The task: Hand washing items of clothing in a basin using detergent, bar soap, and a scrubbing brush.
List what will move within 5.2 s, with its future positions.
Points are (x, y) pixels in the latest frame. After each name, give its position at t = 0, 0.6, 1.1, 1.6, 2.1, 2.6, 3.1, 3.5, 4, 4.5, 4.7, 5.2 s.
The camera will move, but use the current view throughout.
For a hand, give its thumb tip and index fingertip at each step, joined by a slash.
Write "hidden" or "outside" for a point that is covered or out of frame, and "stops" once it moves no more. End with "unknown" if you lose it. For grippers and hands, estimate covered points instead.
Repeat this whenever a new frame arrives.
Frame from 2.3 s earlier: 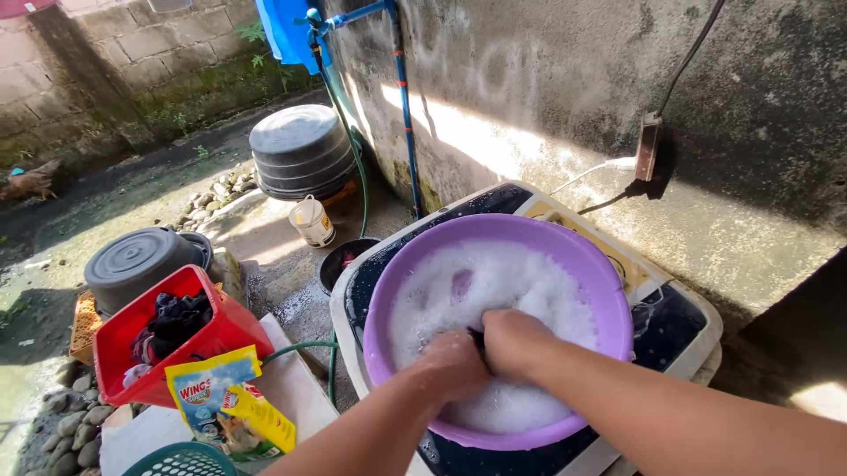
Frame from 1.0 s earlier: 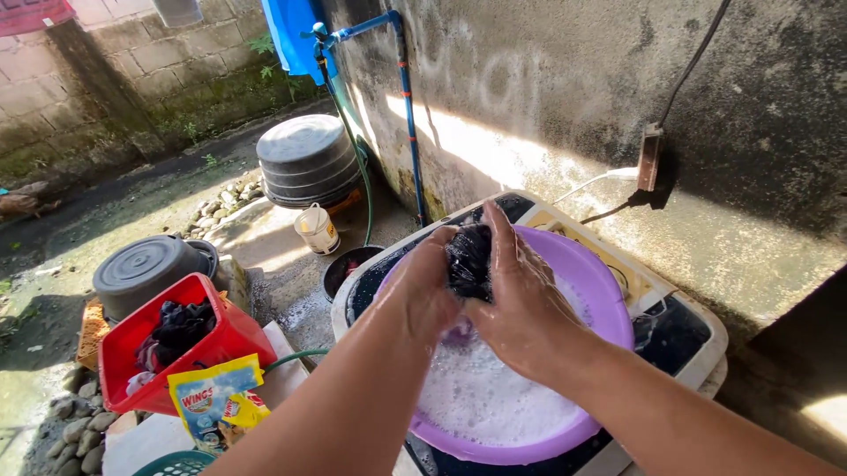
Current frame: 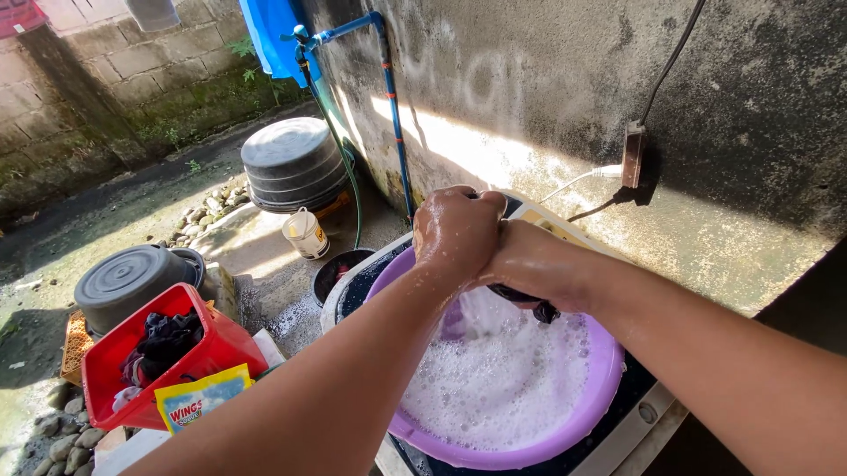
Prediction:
black garment: (519, 296) (500, 344) (452, 326) (427, 310) (440, 287) (454, 265) (184, 290) (165, 340) stops
pink garment: hidden hidden hidden hidden hidden hidden hidden hidden hidden hidden (505, 347) (497, 261)
left hand: (495, 197)/(485, 214) (449, 312)/(443, 317) (474, 306)/(496, 332) (482, 242)/(475, 250) (519, 271)/(516, 269) (440, 228)/(398, 244) (57, 274)/(93, 272) outside/(40, 305) (286, 242)/(301, 241) (448, 332)/(449, 288) (452, 287)/(449, 283) (497, 255)/(493, 287)
right hand: (460, 284)/(463, 276) (513, 342)/(507, 307) (415, 296)/(439, 284) (496, 224)/(458, 256) (517, 255)/(480, 264) (434, 207)/(398, 248) (64, 225)/(93, 254) (33, 241)/(85, 272) (323, 213)/(321, 223) (486, 353)/(500, 325) (490, 311)/(491, 308) (522, 169)/(505, 161)

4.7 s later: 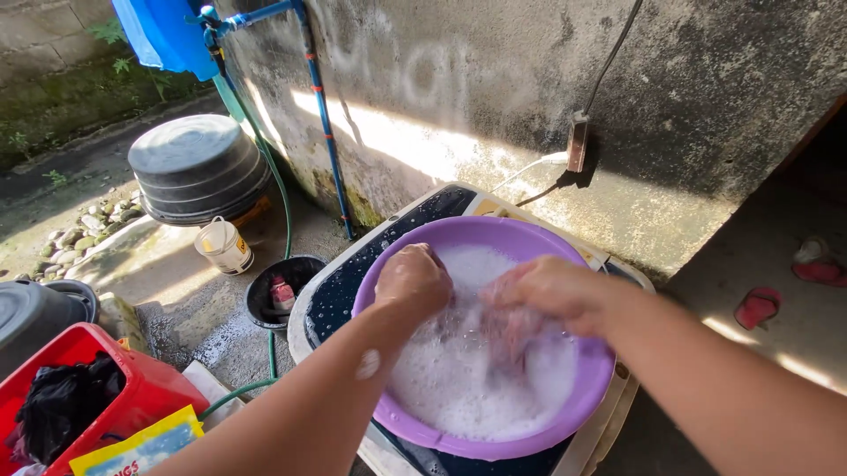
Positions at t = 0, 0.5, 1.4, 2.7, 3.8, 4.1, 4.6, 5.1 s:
pink garment: (508, 333) (510, 247) (453, 293) (432, 259) (348, 309) (444, 298) (464, 308) (437, 315)
left hand: (438, 282)/(432, 278) (499, 242)/(502, 275) (456, 235)/(461, 262) (427, 242)/(458, 258) (424, 301)/(443, 291) (415, 244)/(443, 269) (448, 292)/(443, 295) (450, 251)/(454, 258)
right hand: (491, 300)/(485, 298) (541, 151)/(514, 145) (485, 295)/(489, 303) (408, 235)/(420, 261) (302, 300)/(329, 294) (468, 255)/(486, 273) (465, 267)/(460, 264) (487, 286)/(487, 296)

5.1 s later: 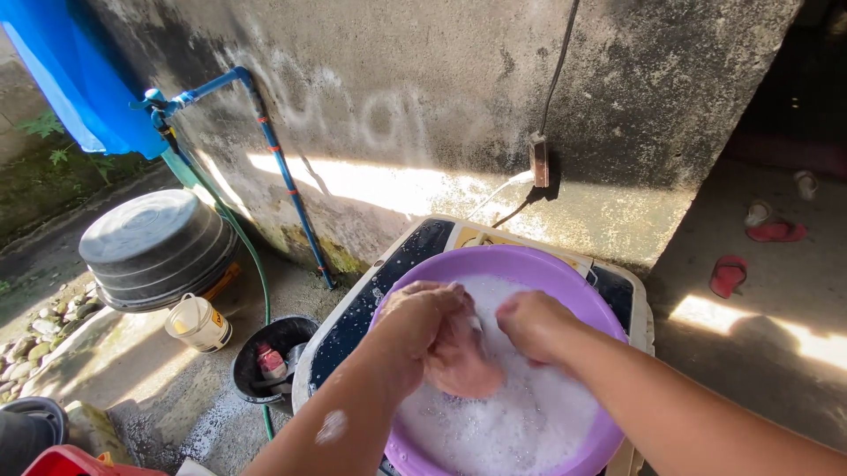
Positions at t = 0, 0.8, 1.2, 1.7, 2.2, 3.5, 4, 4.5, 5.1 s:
pink garment: (461, 357) (430, 328) (499, 294) (540, 244) (474, 358) (411, 321) (456, 310) (411, 321) (395, 311)
left hand: (459, 291)/(465, 297) (422, 242)/(444, 269) (507, 332)/(450, 288) (499, 308)/(494, 252) (454, 312)/(463, 341) (413, 244)/(404, 248) (393, 248)/(422, 271) (375, 227)/(434, 267) (352, 220)/(379, 231)
right hand: (500, 317)/(501, 327) (511, 261)/(494, 270) (509, 216)/(462, 241) (537, 149)/(493, 141) (520, 298)/(531, 313) (522, 220)/(519, 256) (520, 227)/(516, 220) (489, 282)/(451, 298) (456, 302)/(449, 317)

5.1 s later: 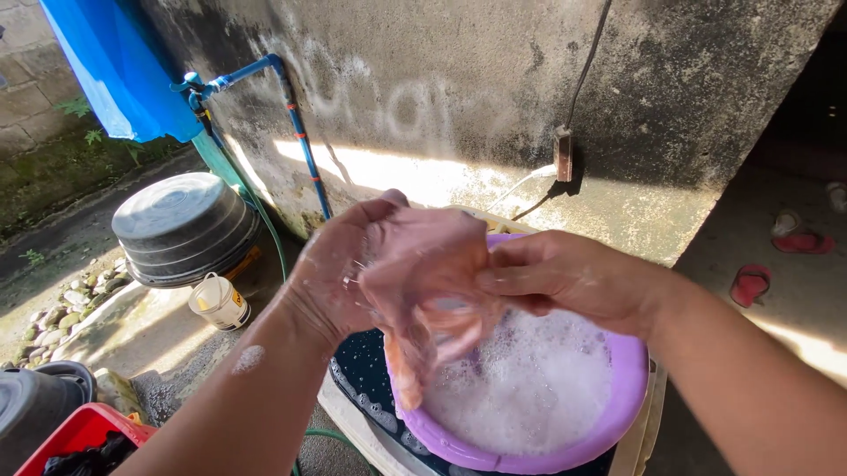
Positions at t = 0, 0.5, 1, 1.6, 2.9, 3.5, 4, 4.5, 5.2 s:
pink garment: (426, 284) (465, 268) (435, 351) (406, 356) (379, 326) (395, 334) (387, 351) (406, 350) (364, 329)
pale green scrubbing brush: hidden hidden hidden hidden (398, 307) (447, 312) (388, 329) (444, 338) (371, 299)
left hand: (390, 197)/(416, 207) (371, 219)/(421, 227) (387, 325)/(394, 322) (379, 331)/(391, 334) (371, 278)/(391, 284) (374, 301)/(384, 306) (366, 312)/(386, 337) (398, 300)/(404, 324) (365, 268)/(385, 277)
right hand: (485, 279)/(476, 295) (581, 169)/(537, 195) (495, 309)/(483, 304) (537, 397)/(573, 339) (371, 350)/(386, 288) (443, 322)/(459, 298) (383, 339)/(401, 298) (436, 340)/(447, 341) (369, 321)/(371, 263)

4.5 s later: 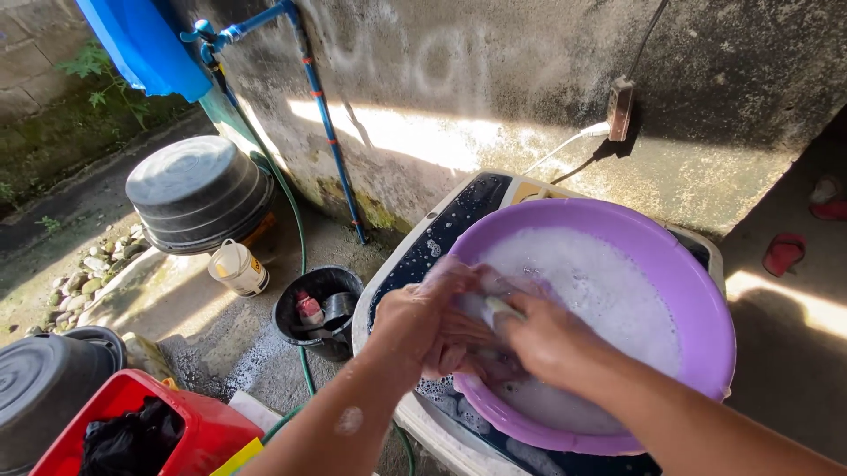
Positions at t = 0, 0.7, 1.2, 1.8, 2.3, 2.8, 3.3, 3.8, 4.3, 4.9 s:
pink garment: (466, 324) (417, 301) (431, 276) (467, 268) (484, 282) (520, 291) (512, 295) (514, 314) (531, 315) (532, 324)
pale green scrubbing brush: (500, 311) (436, 270) (490, 307) (517, 191) (595, 234) (574, 197) (538, 237) (542, 236) (582, 261) (582, 276)
left hand: (456, 271)/(462, 296) (416, 236)/(438, 246) (408, 209)/(426, 224) (494, 194)/(501, 226) (467, 205)/(515, 249) (498, 222)/(534, 250) (483, 238)/(530, 258) (497, 244)/(543, 257) (489, 254)/(540, 276) (486, 245)/(554, 273)
right hand: (494, 313)/(501, 313) (434, 294)/(435, 230) (483, 329)/(475, 284) (525, 204)/(535, 156) (602, 215)/(596, 214) (558, 182)/(564, 177) (538, 228)/(536, 224) (538, 233)/(525, 224) (577, 260)/(573, 248) (568, 270)/(568, 271)

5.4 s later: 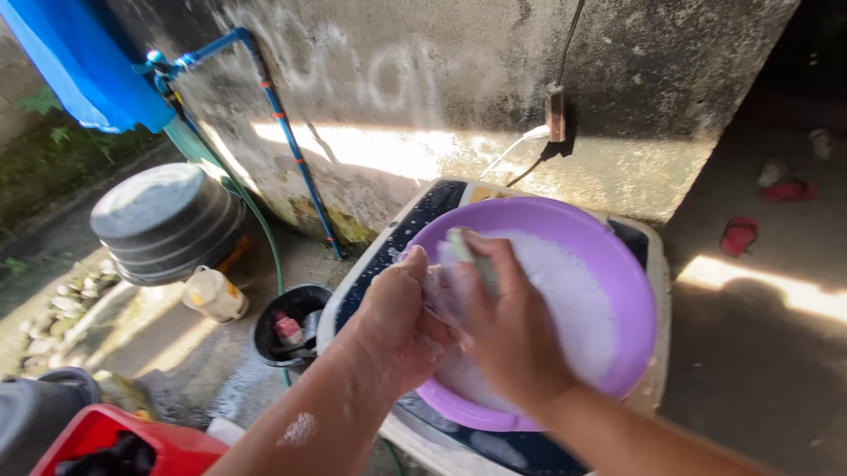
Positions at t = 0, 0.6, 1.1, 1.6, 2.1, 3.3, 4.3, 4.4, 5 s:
pink garment: (443, 304) (444, 301) (448, 316) (459, 310) (461, 289) (452, 299) (481, 310) (470, 305) (470, 299)
pale green scrubbing brush: (468, 262) (523, 232) (470, 251) (472, 247) (549, 202) (474, 239) (503, 228) (480, 237) (560, 222)
left hand: (429, 257)/(472, 267) (441, 271)/(451, 243) (471, 294)/(487, 275) (446, 234)/(474, 240) (459, 253)/(475, 254) (449, 259)/(472, 254) (461, 259)/(491, 260) (462, 256)/(490, 261) (453, 247)/(471, 231)
right hand: (460, 264)/(460, 253) (506, 225)/(526, 220) (478, 253)/(476, 232) (486, 241)/(477, 222) (551, 191)/(549, 180) (472, 240)/(466, 225) (495, 232)/(490, 215) (491, 239)/(482, 220) (538, 227)/(554, 215)

